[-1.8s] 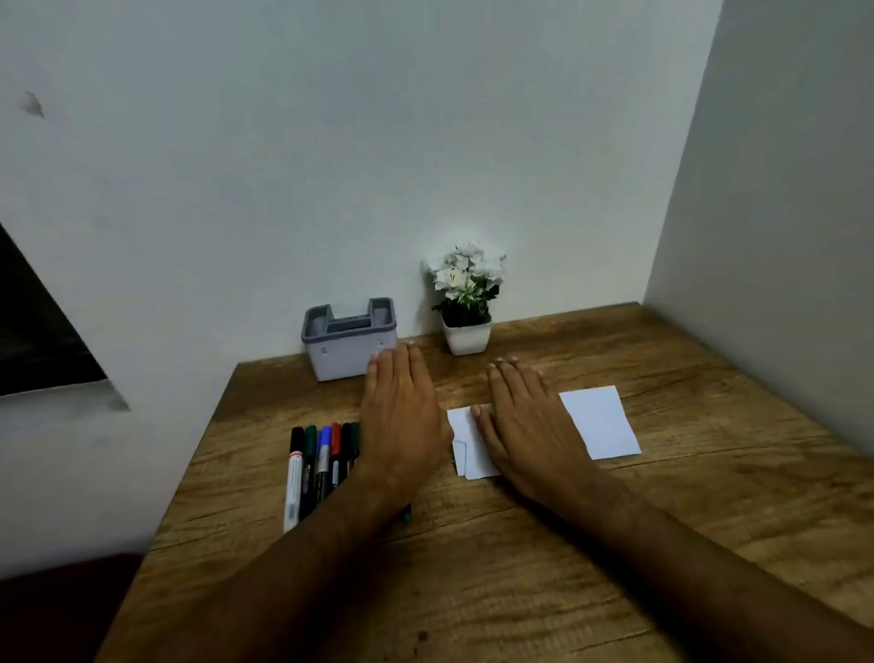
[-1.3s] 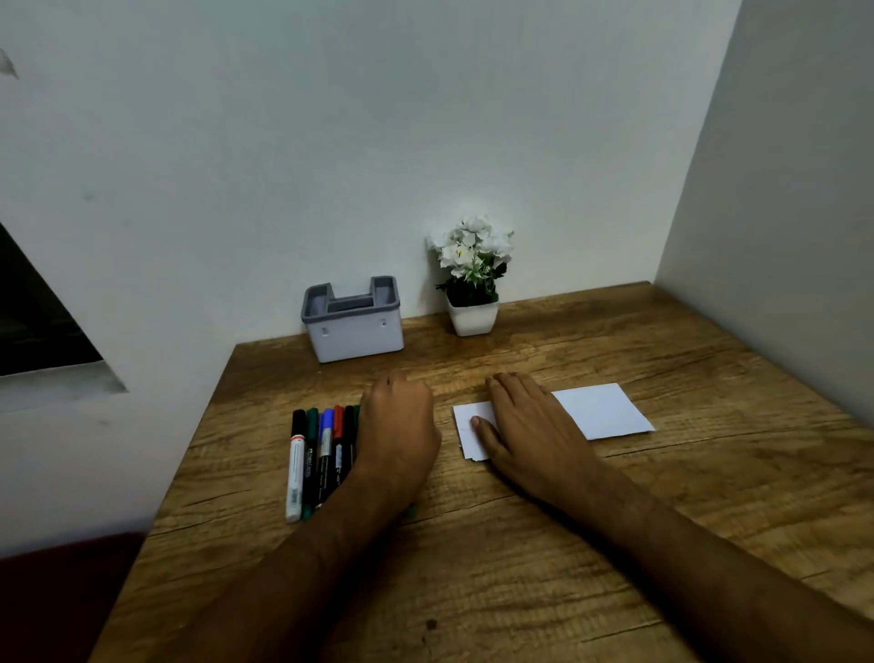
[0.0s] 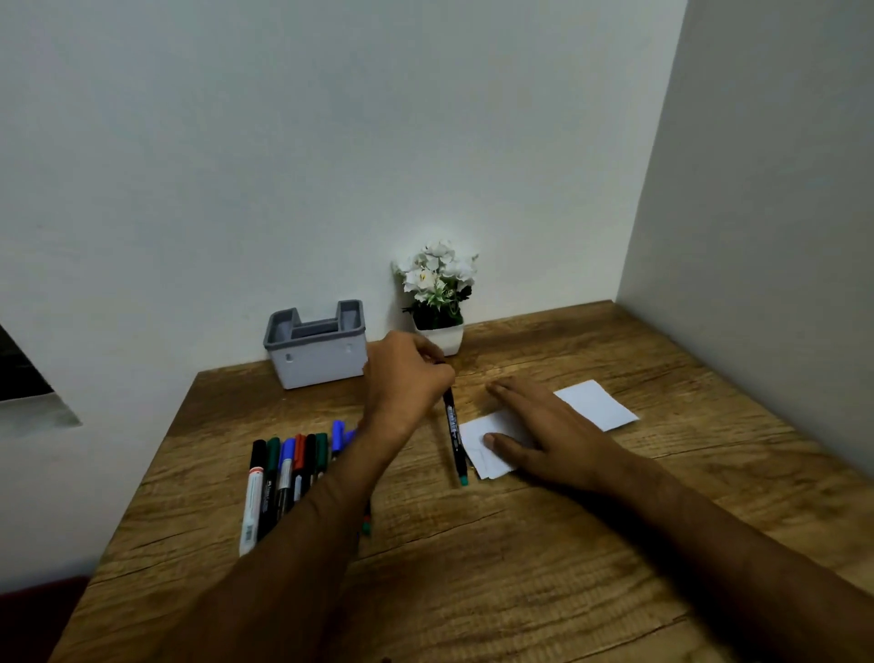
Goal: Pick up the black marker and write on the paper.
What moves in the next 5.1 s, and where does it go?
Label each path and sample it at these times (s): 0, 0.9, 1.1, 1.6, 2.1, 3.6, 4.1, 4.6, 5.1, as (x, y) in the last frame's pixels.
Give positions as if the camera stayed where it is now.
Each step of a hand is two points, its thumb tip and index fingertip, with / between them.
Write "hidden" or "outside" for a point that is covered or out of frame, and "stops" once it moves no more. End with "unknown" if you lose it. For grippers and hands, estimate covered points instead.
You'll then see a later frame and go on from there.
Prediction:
black marker: (455, 435) (504, 411) (511, 394) (551, 379) (528, 442) (525, 408) stops
black marker cap: hidden (407, 340) (451, 369) (467, 385) (458, 388) stops
white paper sheets: (567, 410) (543, 389) stops
left hand: (441, 371)/(447, 355) (410, 336)/(403, 334) (467, 368)/(452, 358) (449, 374)/(449, 354) (472, 433)/(467, 402) (483, 453)/(454, 402) stops
right hand: (487, 432)/(487, 381) (487, 388)/(487, 414) (502, 369)/(497, 371) (524, 382)/(520, 361) (511, 440)/(497, 419) (493, 428)/(484, 427) (492, 434)/(484, 437) (495, 427)/(487, 428) (496, 425)/(488, 427)

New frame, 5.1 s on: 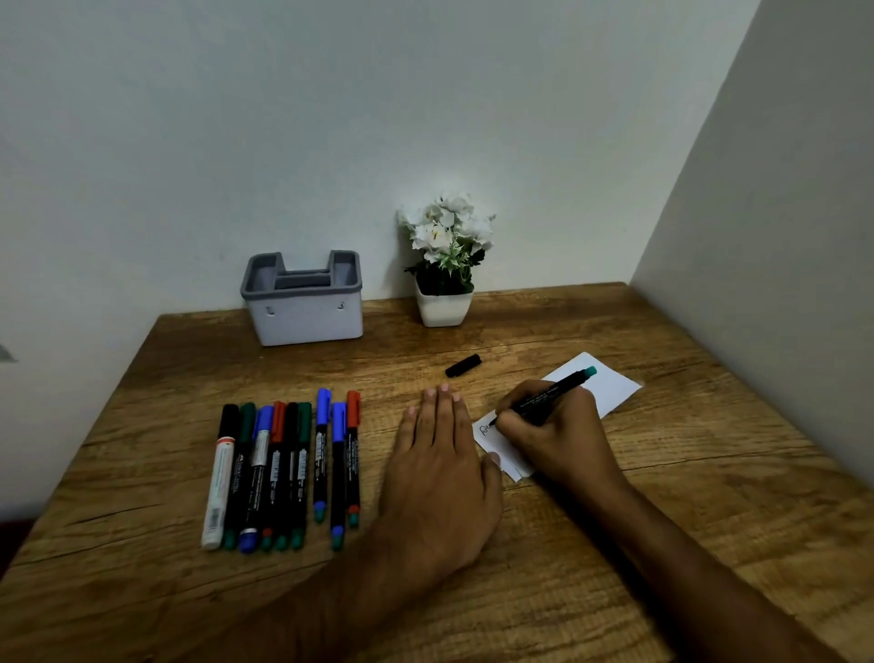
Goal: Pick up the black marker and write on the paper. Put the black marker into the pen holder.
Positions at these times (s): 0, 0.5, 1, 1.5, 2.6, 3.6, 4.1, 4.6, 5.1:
black marker: (546, 396) (550, 394) (549, 395) (561, 389) (575, 360) (541, 338) (389, 245) (334, 239) (349, 254)
black marker cap: (463, 365) (463, 365) (463, 365) (463, 365) (484, 344) (491, 323) hidden hidden hidden
left hand: (493, 449)/(459, 384) (494, 448)/(460, 385) (494, 450)/(460, 384) (491, 432)/(461, 379) (485, 335)/(480, 335) (485, 324)/(484, 317) (366, 203)/(350, 179) (337, 200)/(325, 178) (339, 246)/(333, 240)
right hand: (506, 413)/(498, 415) (510, 410)/(502, 413) (509, 409)/(501, 413) (518, 399)/(507, 399) (539, 352)/(533, 345) (500, 328)/(508, 329) (441, 342)/(442, 323) (414, 336)/(414, 316) (412, 342)/(411, 322)

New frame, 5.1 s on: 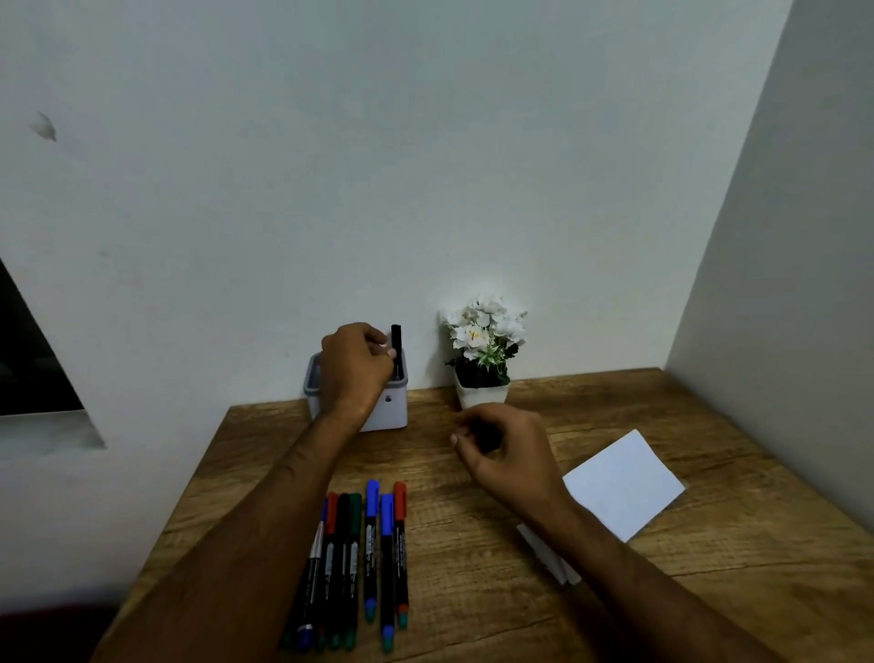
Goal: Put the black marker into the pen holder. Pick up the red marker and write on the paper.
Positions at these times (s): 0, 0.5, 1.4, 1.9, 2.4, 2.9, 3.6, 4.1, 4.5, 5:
red marker: (402, 552) (402, 552) (485, 493) (518, 470) (558, 473) (612, 472) (608, 478) (598, 479) stops
red marker cap: hidden hidden (475, 439) (498, 416) (504, 434) (499, 443) (491, 457) stops
left hand: (389, 348)/(383, 342) (424, 464)/(396, 430) (468, 422)/(476, 414) (488, 416)/(507, 410) (515, 440)/(503, 435) (509, 445)/(510, 430) (530, 524)/(519, 467) stops
right hand: (455, 436)/(453, 417) (464, 453)/(462, 435) (478, 467)/(478, 480) (507, 431)/(505, 468) (547, 445)/(543, 441) (589, 466)/(584, 445) (571, 488)/(567, 482) (564, 493)/(558, 498) (557, 504)/(550, 503) (555, 502)/(551, 507)

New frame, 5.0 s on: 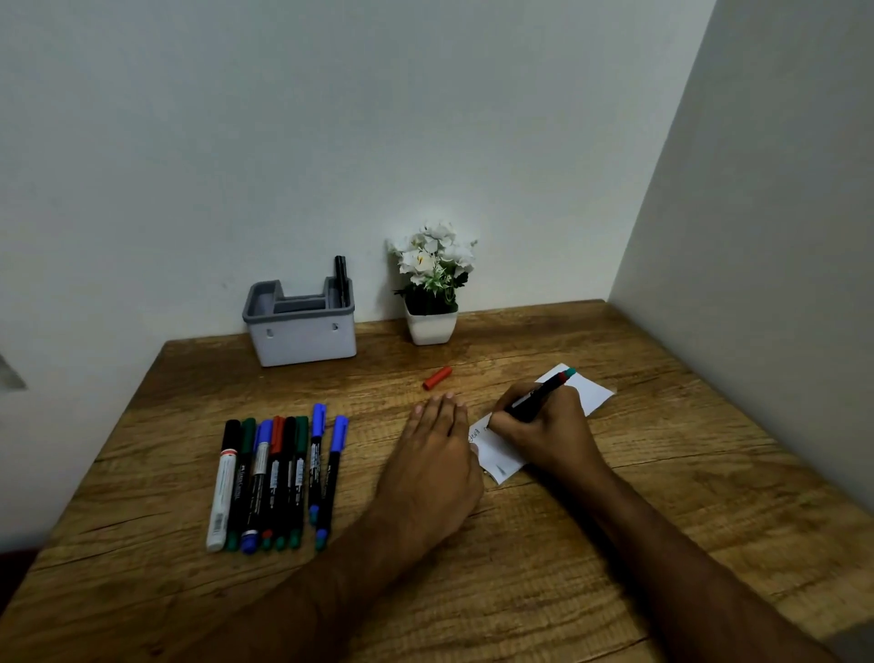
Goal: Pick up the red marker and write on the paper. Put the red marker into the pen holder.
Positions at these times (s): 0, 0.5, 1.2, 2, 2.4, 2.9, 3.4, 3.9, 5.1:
red marker: (537, 396) (537, 396) (542, 394) (546, 391) (560, 379) (567, 363) (568, 368) (542, 358) (489, 353)
red marker cap: (437, 377) (437, 377) (437, 377) (437, 377) (437, 377) (445, 366) (453, 353) (462, 340) (446, 330)
left hand: (476, 438)/(464, 389) (476, 440)/(464, 389) (476, 439)/(463, 390) (477, 437)/(465, 389) (477, 424)/(464, 384) (450, 370)/(454, 365) (442, 381)/(450, 376) (466, 323)/(457, 327) (444, 313)/(438, 319)
right hand: (496, 415)/(492, 419) (499, 412)/(493, 416) (500, 406)/(498, 412) (507, 402)/(503, 410) (522, 383)/(512, 389) (526, 365)/(523, 364) (529, 368)/(526, 367) (511, 348)/(507, 346) (470, 344)/(461, 343)

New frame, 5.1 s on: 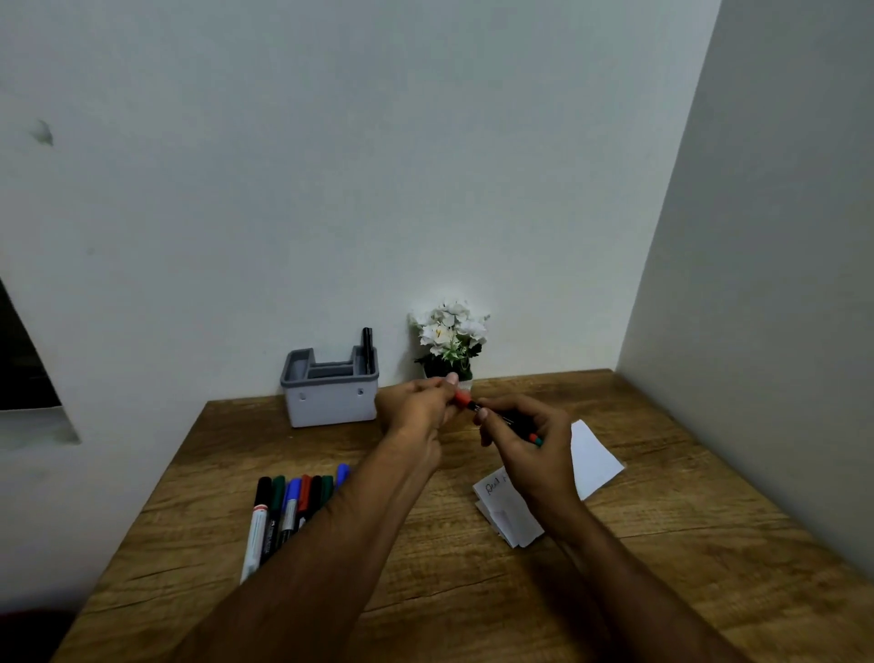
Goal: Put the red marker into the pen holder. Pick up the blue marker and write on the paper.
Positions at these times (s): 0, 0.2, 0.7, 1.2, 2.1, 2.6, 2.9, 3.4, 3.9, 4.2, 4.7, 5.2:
red marker: (500, 420) (470, 412) (351, 319) (347, 346) (352, 352) stops
red marker cap: (462, 398) (424, 386) hidden hidden hidden hidden hidden hidden hidden hidden hidden hidden
blue marker: (359, 510) (359, 510) (359, 510) (359, 510) (344, 561) (440, 447) (459, 444) (535, 434) (590, 425) (584, 439) (565, 462) (555, 459)
blue marker cap: hidden hidden hidden hidden hidden (428, 421) (438, 415) (458, 452) stops
left hand: (460, 382)/(454, 387) (440, 395)/(433, 382) (353, 300)/(341, 275) (346, 329)/(340, 310) (377, 492)/(363, 458) (418, 408)/(426, 397) (432, 421)/(445, 412) (473, 436)/(458, 436) (487, 424)/(493, 415) (492, 491)/(502, 462) (500, 499)/(494, 456) (519, 519)/(493, 457)
right hand: (483, 411)/(475, 410) (455, 407)/(450, 392) (407, 423)/(402, 390) (397, 420)/(390, 389) (412, 448)/(403, 423) (428, 442)/(430, 457) (447, 433)/(445, 461) (515, 413)/(505, 418) (551, 416)/(552, 403) (539, 435)/(541, 435) (527, 475)/(518, 470) (521, 479)/(515, 474)

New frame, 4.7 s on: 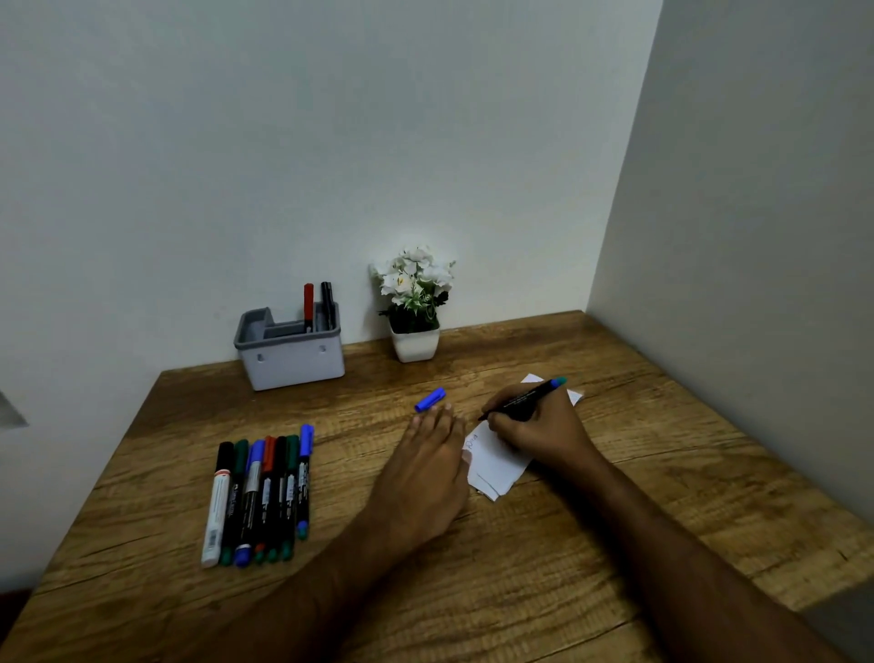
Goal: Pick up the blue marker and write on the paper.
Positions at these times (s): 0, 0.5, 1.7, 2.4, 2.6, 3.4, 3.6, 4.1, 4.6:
blue marker: (526, 399) (521, 400) (526, 395) (527, 393) (529, 393) (543, 387) stops
blue marker cap: (430, 399) (430, 399) (430, 399) (430, 399) (430, 399) (430, 399) (430, 399) (433, 389) (436, 378)
left hand: (469, 443)/(462, 401) (488, 460)/(462, 403) (489, 463)/(461, 402) (489, 463)/(461, 402) (488, 463)/(460, 402) (489, 452)/(462, 401) (485, 431)/(462, 388) (438, 411)/(443, 388) (434, 385)/(437, 389)
right hand: (496, 418)/(487, 414) (491, 422)/(485, 417) (495, 416)/(489, 418) (497, 415)/(493, 420) (496, 413)/(493, 420) (510, 402)/(502, 406) (509, 398)/(499, 398) (505, 394)/(499, 393) (500, 393)/(496, 383)

